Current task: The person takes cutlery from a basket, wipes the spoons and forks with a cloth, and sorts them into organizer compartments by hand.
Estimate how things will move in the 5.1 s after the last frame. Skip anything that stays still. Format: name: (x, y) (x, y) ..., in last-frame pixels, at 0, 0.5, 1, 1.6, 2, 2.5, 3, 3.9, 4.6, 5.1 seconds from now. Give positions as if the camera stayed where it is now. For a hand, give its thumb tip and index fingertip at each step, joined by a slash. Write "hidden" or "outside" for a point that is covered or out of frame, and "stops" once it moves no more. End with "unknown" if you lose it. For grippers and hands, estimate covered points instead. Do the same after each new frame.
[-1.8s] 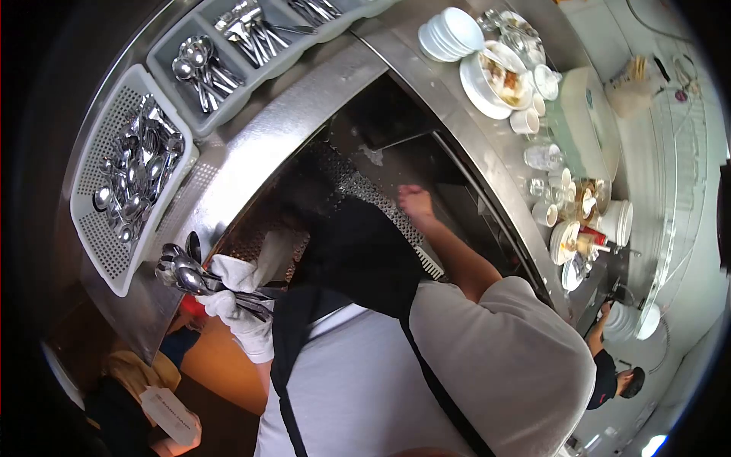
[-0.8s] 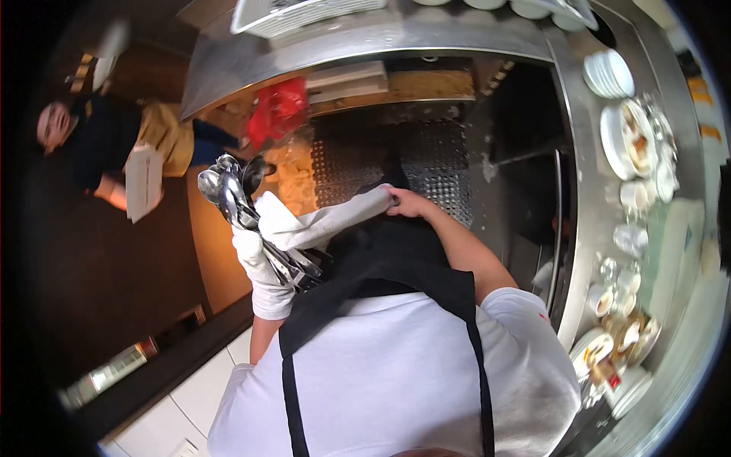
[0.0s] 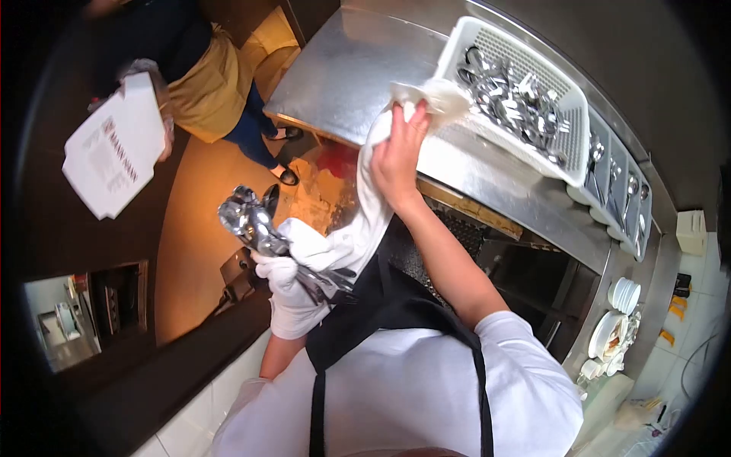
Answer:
white cloth: (356, 234) (329, 94) (322, 175) (459, 294) (458, 309) (495, 388) (474, 324) (543, 332) (542, 354) (532, 359)
bunch of spoons and forks: (274, 240) (276, 76) (250, 157) (330, 296) (378, 303) (445, 370) (530, 338) (513, 302) (583, 316) (573, 326)
left hand: (298, 260)/(305, 242) (287, 88)/(293, 92) (271, 186)/(280, 176) (339, 325)/(343, 280) (378, 306)/(394, 280) (454, 369)/(474, 339) (546, 331)/(533, 322) (518, 322)/(520, 326) (584, 313)/(597, 310) (588, 318)/(594, 304)
right hand: (387, 138)/(401, 106) (358, 23)/(380, 11) (313, 110)/(314, 93) (598, 259)/(591, 231) (560, 300)/(556, 288) (606, 372)/(605, 369) (500, 312)/(492, 312) (568, 331)/(587, 307) (570, 349)/(598, 331) (562, 348)/(582, 353)

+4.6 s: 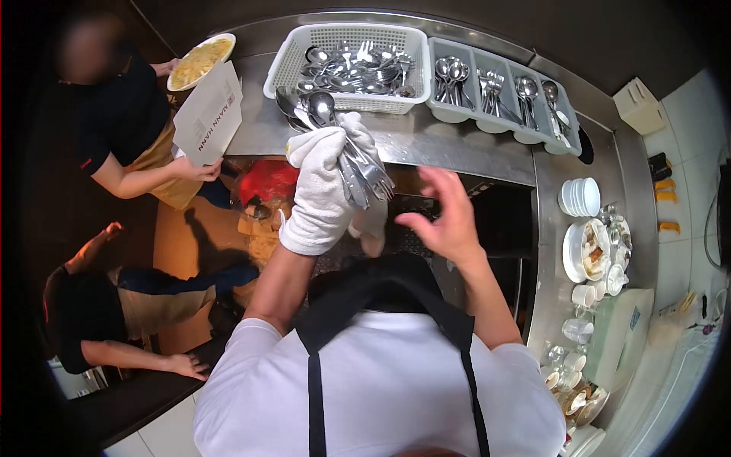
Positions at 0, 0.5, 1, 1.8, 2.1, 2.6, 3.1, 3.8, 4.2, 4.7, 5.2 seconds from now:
white cloth: (322, 192) (326, 206) (331, 177) (327, 181) (314, 183) (345, 238) (345, 244) (345, 245) (349, 248) stops
bunch of spoons and forks: (340, 146) (344, 161) (347, 134) (345, 137) (326, 139) (372, 196) (380, 196) (384, 193) (381, 198) (371, 199) (389, 201)
steel fork: hidden hidden (388, 143) (386, 152) (448, 135) hidden hidden hidden hidden hidden hidden
left hand: (352, 148)/(347, 133) (358, 149)/(365, 140) (345, 122)/(352, 107) (368, 142)/(354, 123) (335, 138)/(331, 125) (386, 227)/(384, 213) (381, 243)/(387, 232) (373, 248)/(380, 245) (380, 244)/(386, 242) (377, 246)/(382, 243) (376, 253)/(383, 251)
right hand: (408, 208)/(417, 171) (377, 199)/(377, 183) (393, 154)/(400, 141) (397, 146)/(400, 164) (484, 138)/(473, 137) (389, 181)/(397, 189) (383, 190)/(400, 159) (398, 185)/(399, 158) (400, 189)/(398, 171) (389, 186)/(391, 177) (389, 218)/(412, 168)

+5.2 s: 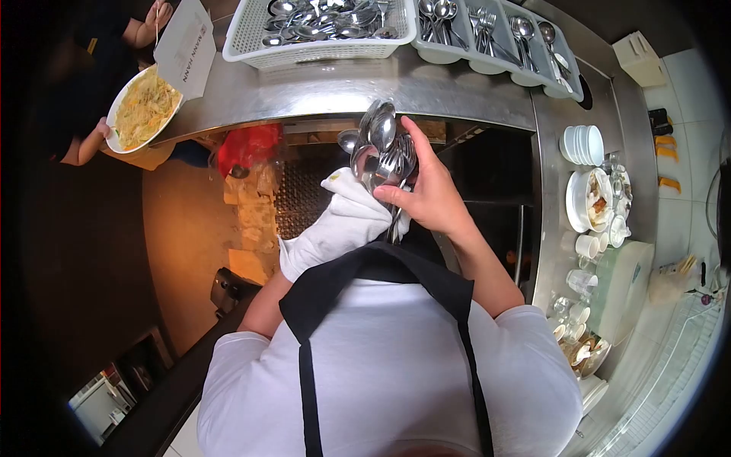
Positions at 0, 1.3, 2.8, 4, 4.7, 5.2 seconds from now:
white cloth: (340, 223) (293, 167) (346, 157) (489, 79) (442, 78) (441, 91)
bunch of spoons and forks: (380, 162) (221, 112) (319, 108) (491, 48) (430, 46) (442, 60)
left hand: (371, 222)/(379, 220) (265, 160)/(242, 159) (341, 172)/(347, 167) (507, 96)/(511, 87) (450, 105)/(455, 91) (449, 103)/(453, 96)
right hand: (382, 184)/(405, 122) (405, 209)/(401, 188) (391, 85)/(394, 76) (490, 54)/(490, 42) (461, 40)/(460, 25) (495, 37)/(491, 40)

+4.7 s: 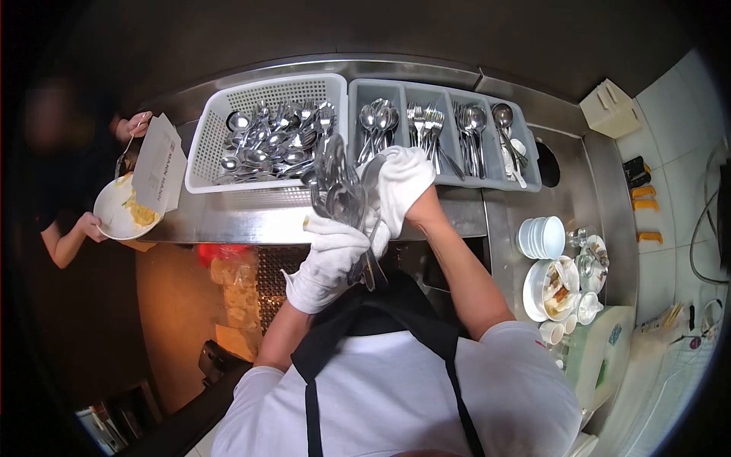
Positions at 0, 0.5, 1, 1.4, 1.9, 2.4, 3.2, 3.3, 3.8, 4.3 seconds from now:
white cloth: (356, 231) (356, 244) (395, 228) (418, 220) (376, 221) (331, 234) (331, 241) (334, 241) (345, 240) (358, 240)
bunch of spoons and forks: (343, 200) (358, 210) (398, 193) (423, 185) (368, 190) (331, 192) (327, 198) (326, 205) (334, 208) (361, 206)
steel spoon: hidden hidden hidden hidden (406, 200) (377, 158) hidden hidden hidden hidden
left hand: (364, 258)/(364, 250) (364, 256)/(367, 249) (408, 234)/(415, 227) (432, 234)/(435, 228) (388, 234)/(389, 234) (356, 232)/(358, 225) (345, 235)/(353, 224) (351, 240)/(357, 235) (354, 257)/(361, 240) (370, 249)/(375, 241)
right hand: (381, 178)/(382, 160) (416, 170)/(413, 173) (461, 154)/(457, 154) (448, 171)/(446, 161) (421, 148)/(422, 138) (361, 174)/(354, 182) (361, 158)/(360, 159) (379, 145)/(373, 149) (386, 149)/(386, 138) (389, 181)/(383, 180)

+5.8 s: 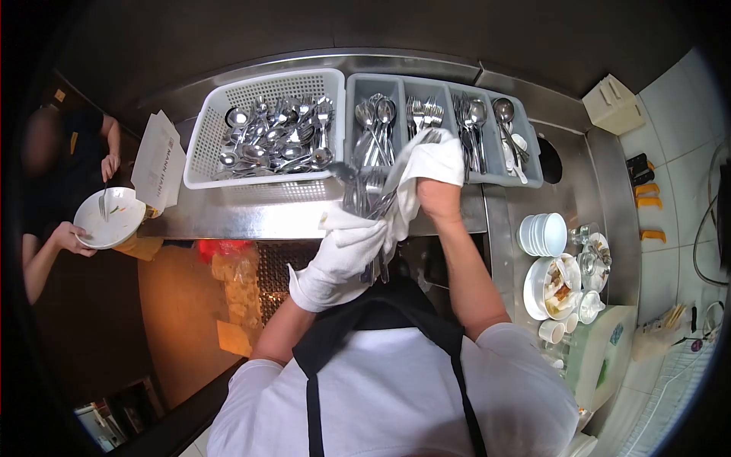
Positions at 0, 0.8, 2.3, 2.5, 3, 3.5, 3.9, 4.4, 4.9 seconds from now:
white cloth: (365, 234) (343, 226) (351, 238) (351, 231) (350, 226) (346, 231) (330, 232) (336, 231) (359, 226)
bunch of spoons and forks: (365, 200) (341, 193) (356, 196) (352, 188) (361, 180) (348, 182) (327, 183) (337, 182) (359, 180)
left hand: (379, 240)/(385, 224) (362, 223)/(364, 213) (373, 239)/(377, 233) (378, 229)/(380, 220) (380, 223)/(381, 214) (381, 224)/(374, 226) (360, 234)/(360, 227) (363, 218)/(364, 211) (383, 221)/(386, 224)
right hand: (419, 155)/(415, 152) (371, 185)/(368, 180) (400, 155)/(393, 159) (385, 182)/(377, 182) (392, 177)/(386, 175) (381, 169)/(376, 166) (353, 183)/(347, 174) (368, 174)/(360, 169) (403, 162)/(392, 166)

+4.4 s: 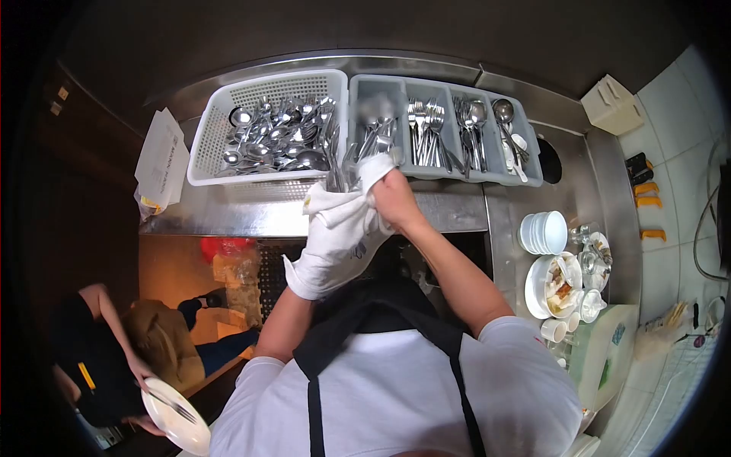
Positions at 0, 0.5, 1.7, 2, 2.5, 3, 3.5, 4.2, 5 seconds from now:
white cloth: (339, 226) (361, 221) (375, 227) (372, 226) (353, 225) (340, 227) (366, 238) (419, 242) (379, 248)
bunch of spoons and forks: (340, 177) (362, 175) (378, 189) (353, 181) (347, 179) (338, 176) (371, 196) (424, 200) (365, 204)
left hand: (366, 213)/(367, 206) (386, 215)/(388, 218) (365, 221)/(376, 221) (379, 224)/(381, 219) (378, 211)/(382, 216) (359, 222)/(362, 216) (380, 242)/(381, 244) (426, 245)/(433, 241) (376, 253)/(374, 257)
right hand: (370, 170)/(363, 166) (405, 159)/(394, 163) (418, 158)/(413, 151) (422, 149)/(415, 147) (385, 172)/(378, 170) (358, 198)/(355, 187) (418, 155)/(419, 151) (449, 196)/(443, 191) (429, 194)/(419, 192)

